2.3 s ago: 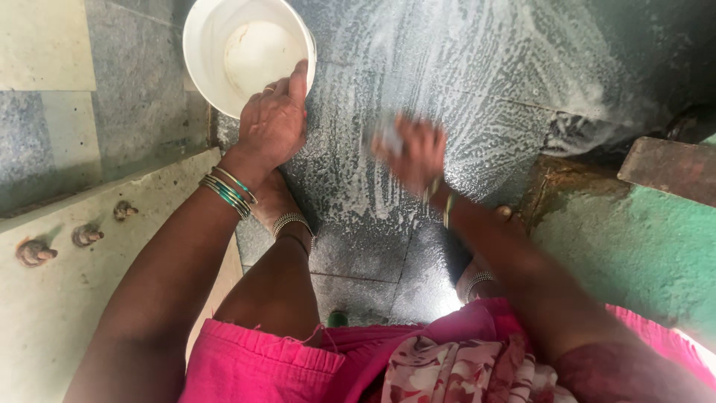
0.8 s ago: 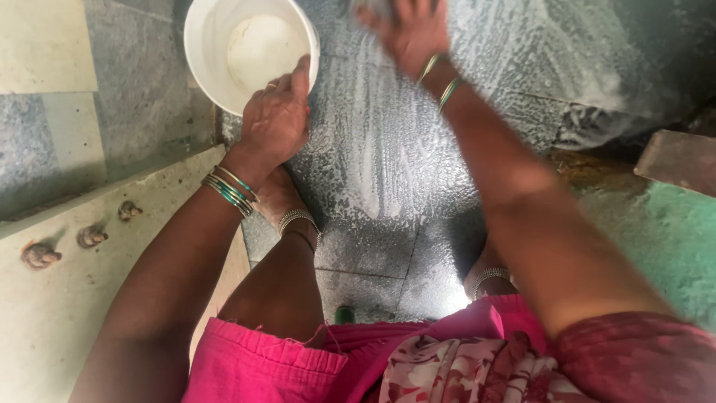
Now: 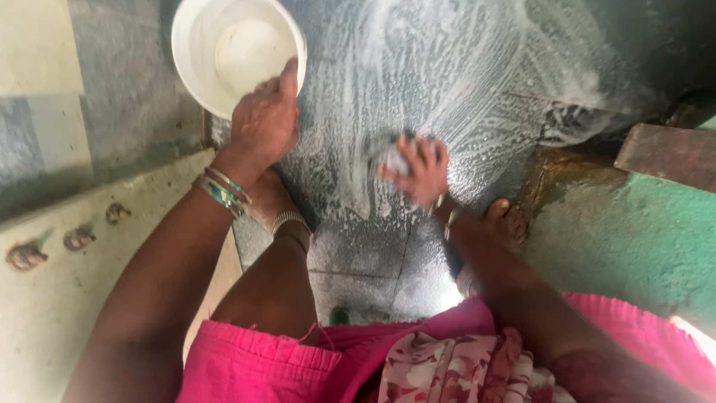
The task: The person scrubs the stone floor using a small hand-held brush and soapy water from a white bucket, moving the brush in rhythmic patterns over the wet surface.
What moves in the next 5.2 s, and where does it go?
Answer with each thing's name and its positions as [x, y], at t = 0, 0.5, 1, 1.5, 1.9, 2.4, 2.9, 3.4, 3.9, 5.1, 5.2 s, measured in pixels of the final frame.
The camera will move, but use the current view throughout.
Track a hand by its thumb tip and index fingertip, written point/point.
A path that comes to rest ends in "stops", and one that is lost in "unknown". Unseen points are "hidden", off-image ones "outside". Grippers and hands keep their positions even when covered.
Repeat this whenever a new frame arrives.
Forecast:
small oval scrub brush: [397, 156] [432, 43] [399, 118] [373, 117] [363, 93] [361, 158] [369, 26] [385, 184] [387, 169] [433, 61] [479, 109]
left hand: [292, 110]/[288, 58] [293, 112]/[289, 58] [291, 113]/[289, 60] [292, 114]/[290, 59] [293, 111]/[291, 57] [292, 111]/[291, 57] [294, 111]/[293, 55] [330, 159]/[333, 99] [396, 199]/[412, 155] [426, 97]/[442, 54] [445, 127]/[468, 90]
right hand: [392, 169]/[376, 160] [427, 71]/[424, 35] [404, 134]/[381, 111] [369, 139]/[378, 101] [377, 133]/[345, 98] [373, 178]/[342, 161] [366, 74]/[346, 26] [431, 173]/[451, 144] [466, 158]/[493, 135] [464, 153]/[491, 130] [466, 152]/[493, 129]

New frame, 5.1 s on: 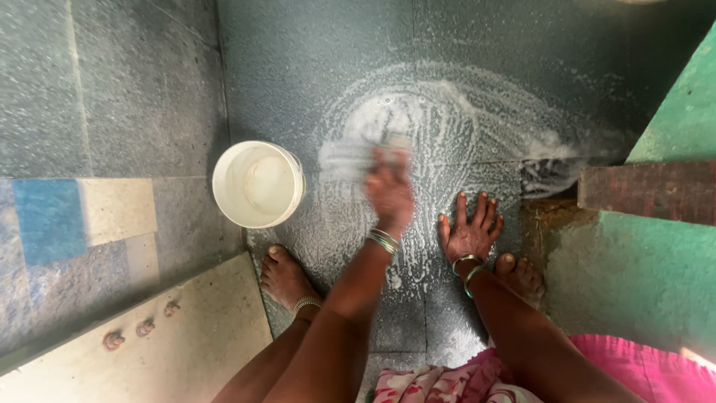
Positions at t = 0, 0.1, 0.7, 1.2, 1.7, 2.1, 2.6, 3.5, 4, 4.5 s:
small oval scrub brush: [392, 153] [443, 179] [450, 175] [374, 144] [336, 140] [433, 180] [430, 187] [399, 122] [449, 155] [397, 148]
left hand: [399, 179]/[399, 147] [423, 198]/[433, 166] [437, 191]/[446, 160] [387, 166]/[375, 139] [361, 160]/[342, 132] [425, 202]/[436, 166] [424, 211]/[433, 177] [413, 154]/[410, 120] [437, 178]/[454, 146] [412, 174]/[402, 146]

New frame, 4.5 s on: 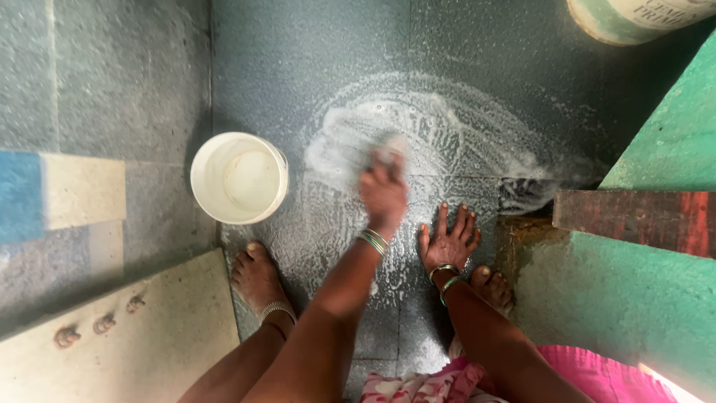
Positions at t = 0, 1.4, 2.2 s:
small oval scrub brush: [388, 157] [403, 222] [355, 165]
left hand: [400, 184]/[393, 155] [395, 246]/[404, 213] [365, 197]/[363, 164]

